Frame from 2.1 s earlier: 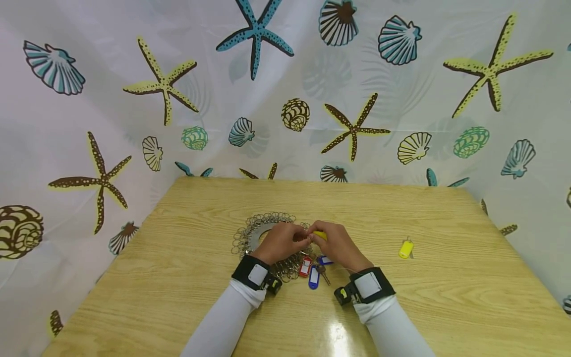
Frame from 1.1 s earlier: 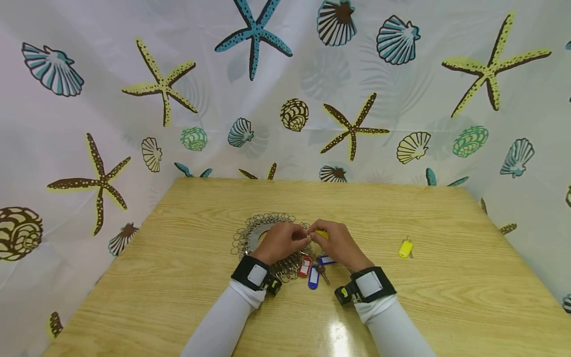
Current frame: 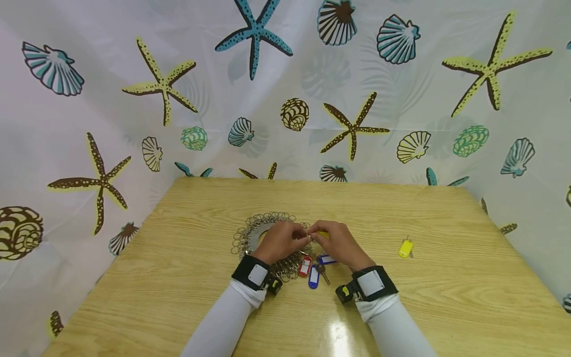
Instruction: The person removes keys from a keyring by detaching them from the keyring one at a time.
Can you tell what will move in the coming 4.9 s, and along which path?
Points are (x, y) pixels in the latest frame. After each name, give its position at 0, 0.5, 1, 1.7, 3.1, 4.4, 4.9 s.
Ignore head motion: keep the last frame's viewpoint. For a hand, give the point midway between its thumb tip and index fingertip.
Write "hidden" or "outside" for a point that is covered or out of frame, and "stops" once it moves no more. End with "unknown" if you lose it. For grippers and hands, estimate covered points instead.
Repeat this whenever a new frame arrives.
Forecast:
key with yellow tag: (322, 235) (322, 235) (353, 237) (394, 239) stops
key with blue tag: (326, 259) (326, 259) (326, 259) (326, 259) hidden (310, 243) (311, 243)
left hand: (310, 236) (309, 237) (313, 243) (311, 221) (302, 241) stops
right hand: (310, 232) (311, 231) (336, 219) (393, 223) (316, 247) (308, 233) (308, 234)

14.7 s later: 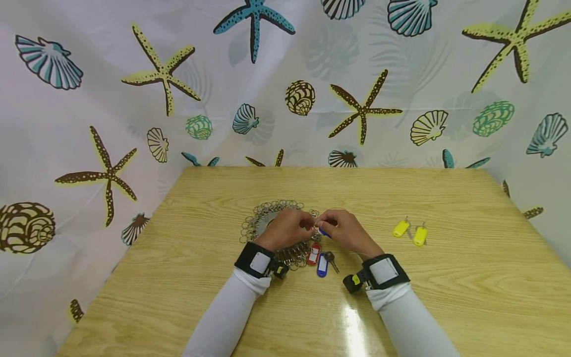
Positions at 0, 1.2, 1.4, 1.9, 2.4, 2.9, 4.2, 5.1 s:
key with blue tag: (323, 232) (325, 231) (333, 229) (379, 230) stops
key with blue tag: (324, 265) (324, 265) (324, 265) (324, 265) (324, 265) (324, 265) (325, 236) (326, 236)
right hand: (316, 222) (320, 220) (329, 218) (374, 213) (380, 214) (325, 247) (320, 224) (323, 225)

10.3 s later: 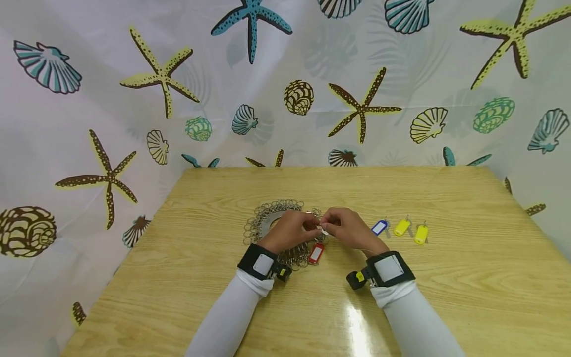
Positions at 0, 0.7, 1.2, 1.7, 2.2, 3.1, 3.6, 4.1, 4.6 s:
key with blue tag: (325, 233) (324, 234) (326, 233) (325, 233) (326, 234) (326, 233) (326, 234) (341, 233) (359, 232)
right hand: (322, 223) (321, 224) (320, 224) (321, 224) (321, 224) (320, 225) (321, 225) (335, 221) (359, 216)

